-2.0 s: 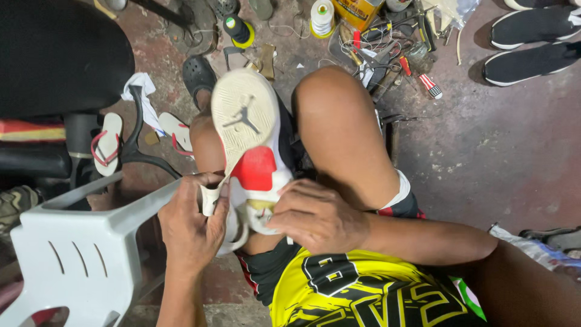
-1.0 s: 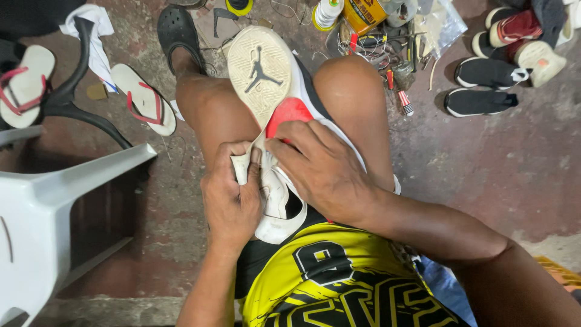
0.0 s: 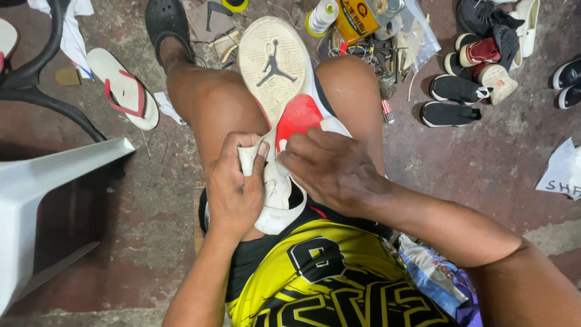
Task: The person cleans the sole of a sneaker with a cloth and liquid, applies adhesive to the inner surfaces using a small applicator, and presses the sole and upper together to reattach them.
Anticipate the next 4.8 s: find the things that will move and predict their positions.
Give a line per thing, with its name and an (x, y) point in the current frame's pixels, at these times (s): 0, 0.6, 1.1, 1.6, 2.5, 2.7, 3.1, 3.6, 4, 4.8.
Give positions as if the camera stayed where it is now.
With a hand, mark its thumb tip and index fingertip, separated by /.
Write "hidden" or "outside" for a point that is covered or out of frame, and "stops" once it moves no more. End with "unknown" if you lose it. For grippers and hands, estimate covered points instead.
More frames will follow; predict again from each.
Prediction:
black, white and red sneaker with loose sole: (289, 118) (282, 114) (282, 120) (293, 121) (293, 118) (296, 114) (296, 118) (301, 124) (300, 121) (304, 119)
small grey-white cloth: hidden hidden (290, 166) (308, 168) (304, 139) (303, 153) (302, 174) (312, 158) (306, 169) hidden
left hand: (265, 146)/(255, 144) (256, 142)/(248, 143) (254, 146)/(248, 144) (280, 141)/(262, 110) (265, 137)/(261, 128) (267, 136)/(263, 127) (280, 141)/(268, 134) (279, 140)/(272, 139) (293, 176)/(271, 128) (279, 172)/(269, 122)
right hand: (289, 171)/(282, 156) (284, 160)/(281, 149) (302, 172)/(291, 157) (318, 172)/(310, 157) (313, 158)/(305, 132) (296, 161)/(288, 142) (317, 178)/(300, 165) (317, 166)/(307, 145) (312, 173)/(301, 158) (327, 165)/(326, 139)

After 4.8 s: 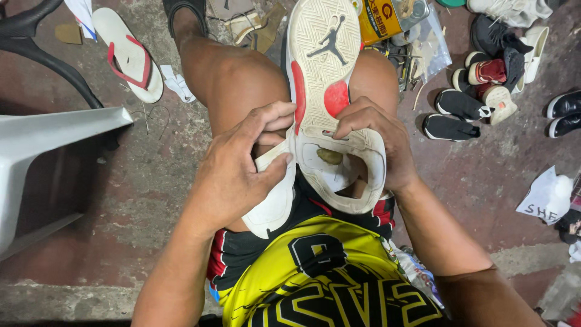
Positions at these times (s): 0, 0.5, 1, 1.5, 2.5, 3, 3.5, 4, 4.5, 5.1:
black, white and red sneaker with loose sole: (322, 109) (325, 108) (327, 102) (337, 107) (347, 105) (342, 104) (334, 109) (344, 104) (337, 95) (339, 95)
small grey-white cloth: hidden hidden (362, 145) (383, 139) (380, 130) (362, 131) (340, 166) (334, 182) (328, 170) (336, 158)
left hand: (289, 160)/(288, 106) (291, 156)/(289, 121) (294, 155)/(290, 127) (314, 152)/(309, 125) (345, 214)/(329, 151) (329, 184)/(313, 159) (313, 170)/(304, 163) (325, 184)/(311, 175) (317, 172)/(292, 144) (293, 158)/(291, 143)
right hand: (337, 160)/(340, 134) (340, 149)/(340, 133) (365, 128)/(364, 111) (396, 118)/(388, 106) (389, 108)/(383, 93) (373, 115)/(374, 86) (344, 181)/(376, 149) (334, 194)/(350, 182) (331, 178)/(341, 156) (327, 172)/(331, 161)

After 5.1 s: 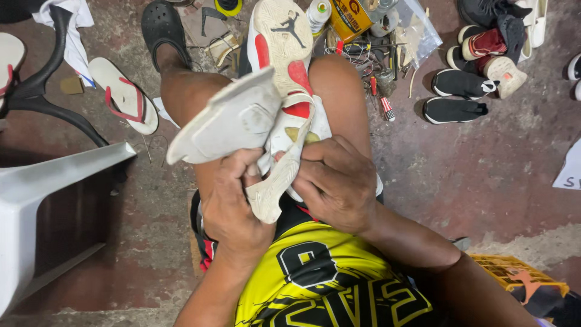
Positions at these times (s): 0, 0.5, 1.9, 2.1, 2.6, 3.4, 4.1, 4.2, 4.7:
small grey-white cloth: (298, 157) (302, 147) hidden (275, 155) (260, 122) (275, 108) (293, 136) (286, 148) (291, 160)
left hand: (254, 163)/(247, 149) (251, 171)/(248, 147) (224, 156)/(221, 155) (218, 153)/(218, 155) (214, 177)/(225, 167) (254, 143)/(232, 125) (243, 128)/(229, 114) (250, 125)/(230, 113) (263, 118)/(233, 107)
right hand: (293, 171)/(289, 160) (282, 147)/(286, 137) (257, 148)/(252, 137) (268, 157)/(261, 145) (258, 132)/(257, 120) (284, 113)/(275, 109) (298, 140)/(289, 133) (288, 151)/(282, 142) (292, 164)/(291, 154)

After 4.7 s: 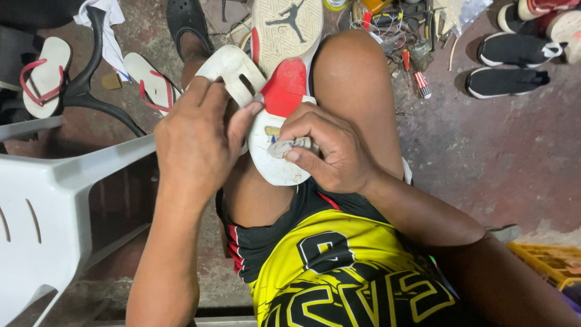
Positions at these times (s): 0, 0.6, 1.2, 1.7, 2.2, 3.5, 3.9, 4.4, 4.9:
black, white and red sneaker with loose sole: (284, 84) (279, 77) (276, 72) (273, 78) (275, 77) (281, 83) (277, 82) (275, 79) (275, 76)
small grey-white cloth: (289, 147) (285, 146) (261, 116) (264, 122) (267, 128) (250, 150) (260, 156) (269, 126) (275, 134)
left hand: (258, 104)/(227, 93) (245, 89)/(239, 76) (243, 91)/(231, 102) (242, 93)/(232, 97) (250, 136)/(228, 97) (240, 151)/(238, 145) (235, 151)/(235, 143) (238, 150)/(234, 142) (248, 144)/(237, 141)
right hand: (290, 152)/(289, 141) (284, 147)/(281, 133) (256, 123)/(251, 109) (256, 150)/(252, 137) (273, 124)/(267, 110) (262, 157)/(251, 149) (260, 156)/(252, 142) (256, 125)/(254, 114) (268, 137)/(260, 122)

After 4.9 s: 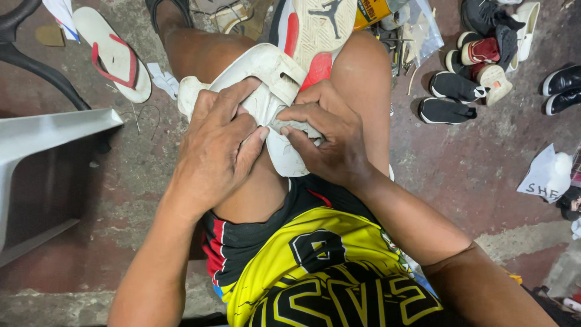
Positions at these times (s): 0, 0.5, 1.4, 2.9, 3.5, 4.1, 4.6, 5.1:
black, white and red sneaker with loose sole: (304, 71) (309, 67) (298, 73) (266, 60) (273, 89) (256, 69) (254, 71) (222, 45)
small grey-white cloth: (295, 128) (288, 119) (283, 112) (426, 114) (503, 107) (381, 95) (338, 81) (320, 73)
left hand: (266, 136)/(253, 132) (263, 133)/(244, 133) (269, 79)/(250, 49) (237, 60)/(220, 34) (266, 74)/(255, 54) (245, 68)/(235, 55) (275, 47)/(267, 46) (316, 67)/(317, 64)
right hand: (285, 131)/(283, 114) (282, 120)/(279, 105) (279, 118)/(278, 96) (437, 111)/(430, 97) (509, 111)/(506, 106) (386, 92)/(380, 89) (340, 78)/(340, 78) (326, 70)/(325, 68)

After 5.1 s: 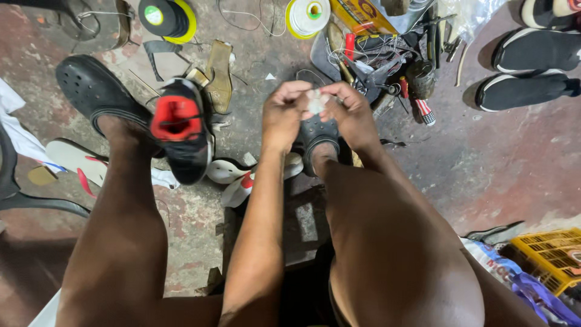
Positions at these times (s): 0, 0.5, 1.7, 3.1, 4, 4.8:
black, white and red sneaker with loose sole: (182, 129) (182, 129) (182, 129) (182, 129) (182, 129) (160, 111)
small grey-white cloth: (316, 102) (313, 97) (314, 93) (274, 68) (308, 91) (342, 111)
clear glass bottle: hidden hidden outside (264, 81) hidden outside
left hand: (309, 92)/(309, 85) (305, 97)/(299, 88) (226, 7)/outside (271, 121)/(252, 97) (245, 12)/(218, 7) (177, 121)/(148, 114)
right hand: (323, 98)/(321, 93) (318, 96)/(313, 95) (309, 96)/(308, 90) (281, 67)/(274, 66) (309, 91)/(302, 87) (344, 114)/(337, 107)

